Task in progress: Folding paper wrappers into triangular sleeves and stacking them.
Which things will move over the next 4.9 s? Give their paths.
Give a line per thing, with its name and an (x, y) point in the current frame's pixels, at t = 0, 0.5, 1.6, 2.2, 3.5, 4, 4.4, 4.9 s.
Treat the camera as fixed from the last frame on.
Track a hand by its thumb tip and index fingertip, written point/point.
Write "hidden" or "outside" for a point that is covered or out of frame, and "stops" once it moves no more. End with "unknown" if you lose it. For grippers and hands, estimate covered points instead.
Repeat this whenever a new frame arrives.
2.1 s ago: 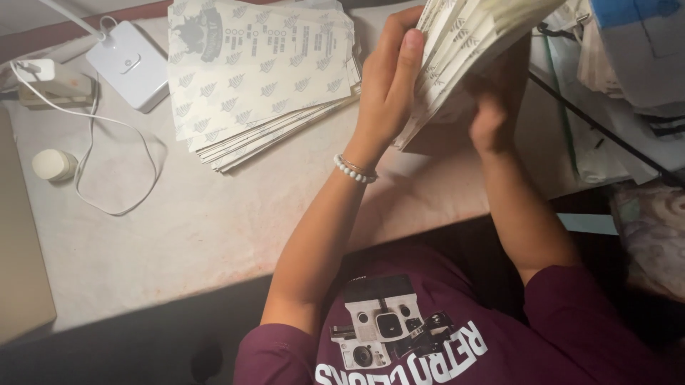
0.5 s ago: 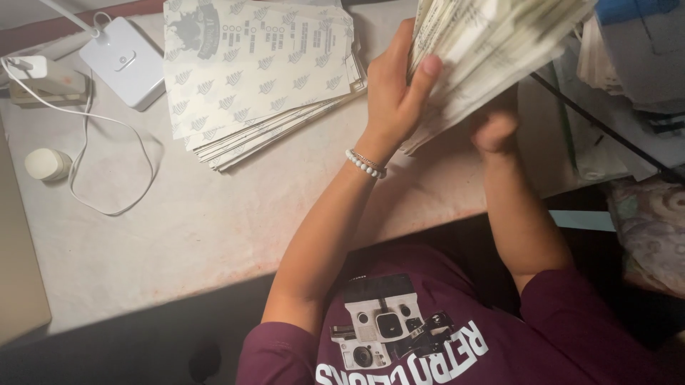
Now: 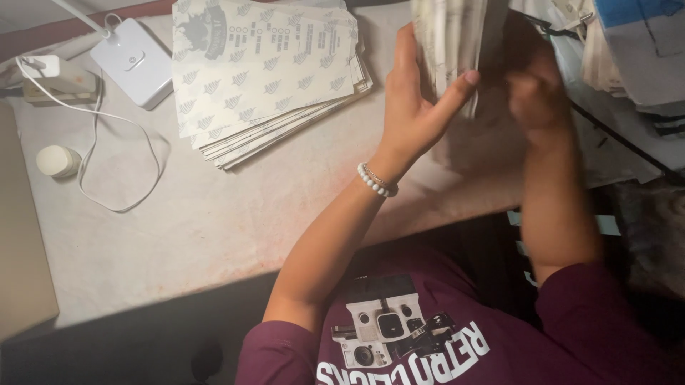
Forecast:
thick stack of folded paper sleeves: (458, 51) (487, 79) (462, 75) (460, 81) (437, 101) stops
left hand: (474, 75)/(437, 35) (402, 84)/(463, 10) (391, 68)/(430, 32) (386, 66)/(426, 24) (313, 206)/(308, 204) (307, 210)/(310, 207) (316, 213)/(317, 211) (306, 212)/(309, 208)
right hand: (495, 64)/(474, 14) (455, 52)/(445, 40) (448, 107)/(455, 10) (430, 86)/(466, 9) (377, 214)/(372, 182) (379, 200)/(378, 193) (369, 225)/(355, 181) (370, 212)/(351, 173)

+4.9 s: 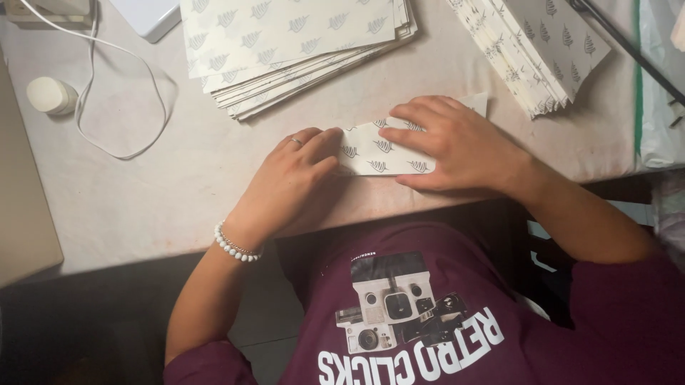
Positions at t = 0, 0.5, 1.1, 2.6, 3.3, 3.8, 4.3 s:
folded leaf-print paper sleeve: hidden hidden hidden hidden hidden (556, 30) (582, 46)
left hand: (327, 174)/(330, 170) (342, 188)/(355, 175) (332, 178)/(336, 171) (371, 197)/(378, 164) (343, 183)/(369, 178) (350, 165)/(352, 163) (361, 196)/(334, 148)
right hand: (397, 180)/(380, 134) (402, 176)/(397, 166) (404, 179)/(395, 133) (492, 174)/(465, 173) (491, 123)/(512, 88) outside/(577, 3) outside

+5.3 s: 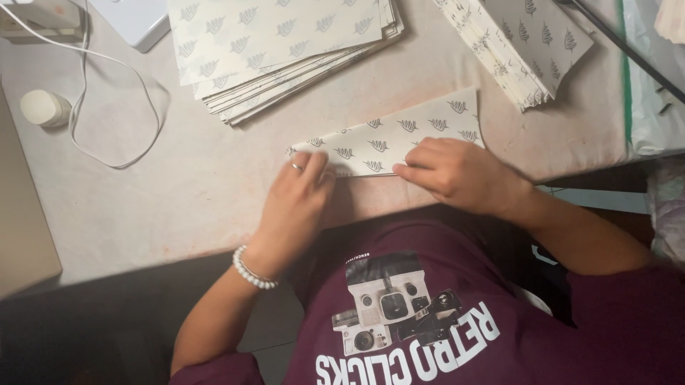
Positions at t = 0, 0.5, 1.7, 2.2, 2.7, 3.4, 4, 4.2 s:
folded leaf-print paper sleeve: hidden hidden hidden (543, 30) (482, 73) (390, 138) stops
left hand: (327, 186)/(332, 174) (331, 202)/(352, 173) (336, 199)/(360, 171) (322, 191)/(347, 173) (343, 204)/(319, 199) (336, 189)/(337, 176) (336, 183)/(344, 173) (329, 178)/(336, 174)
right hand: (409, 178)/(402, 172) (460, 172)/(439, 170) (515, 17)/(548, 33) (517, 6)/outside unknown

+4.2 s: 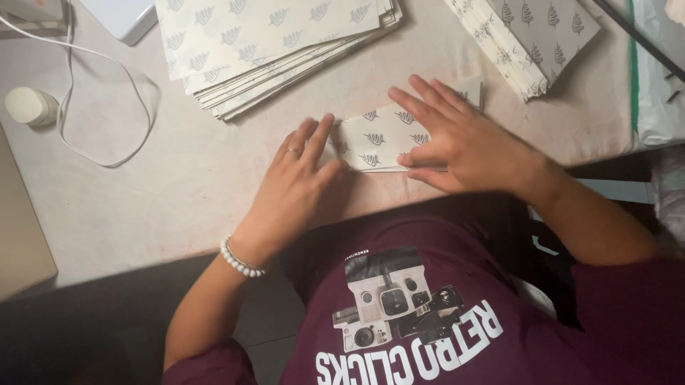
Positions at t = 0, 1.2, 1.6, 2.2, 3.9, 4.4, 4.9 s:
folded leaf-print paper sleeve: hidden hidden hidden (551, 48) (387, 130) (398, 133) (393, 140)
folded leaf-print paper sleeve: hidden hidden hidden hidden hidden (542, 22) (489, 56)
left hand: (325, 173)/(333, 169) (360, 205)/(359, 164) (327, 170)/(330, 156) (296, 159)/(293, 150) (349, 193)/(355, 163) (326, 166)/(332, 163) (349, 176)/(306, 110)
right hand: (411, 177)/(405, 166) (444, 196)/(424, 169) unknown

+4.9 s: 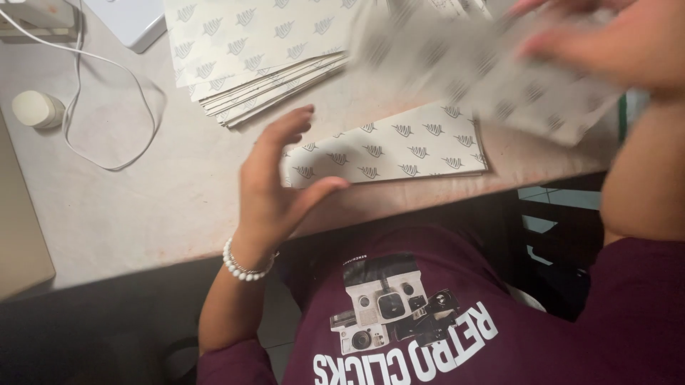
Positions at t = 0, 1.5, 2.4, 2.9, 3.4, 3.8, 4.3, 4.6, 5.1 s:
folded leaf-print paper sleeve: (482, 70) (383, 156) (382, 156) (367, 149) (381, 149) (381, 146) (380, 141) (379, 139) (387, 141)
left hand: (347, 182)/(306, 118) (330, 189)/(327, 193) (331, 192)/(331, 193) (336, 177)/(329, 143) (346, 187)/(353, 162) (334, 181)/(351, 157) (338, 180)/(343, 173) (331, 175)/(335, 177) (314, 172)/(315, 177)
right hand: (522, 43)/(524, 6) (383, 192)/(394, 170) (377, 192)/(383, 165) (377, 168)/(387, 164) (382, 194)/(384, 174) (379, 183)/(378, 171) (383, 175)/(384, 165) (385, 173)/(390, 166) (395, 175)/(395, 175)

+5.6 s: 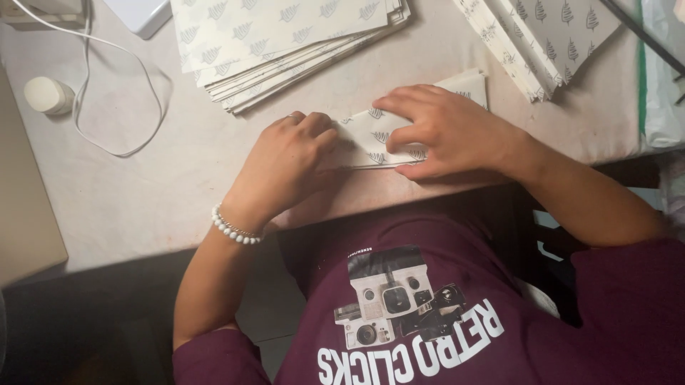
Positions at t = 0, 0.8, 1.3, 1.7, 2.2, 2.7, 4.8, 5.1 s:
small bundle of folded paper sleeves: hidden (348, 96) (334, 106) (404, 126) (401, 109) (399, 110) (336, 87) (335, 100)
left hand: (326, 178)/(329, 146) (319, 176)/(215, 72) (365, 132)/(355, 164) (349, 168)/(342, 143) (344, 165)/(348, 150) (356, 183)/(368, 152) (377, 116)/(350, 95) (336, 85)/(332, 64)
right hand: (396, 167)/(393, 146) (408, 97)/(403, 95) (402, 103)/(400, 116) (389, 113)/(407, 110) (415, 148)/(416, 144) (445, 136)/(446, 131) (423, 115)/(404, 94) outside

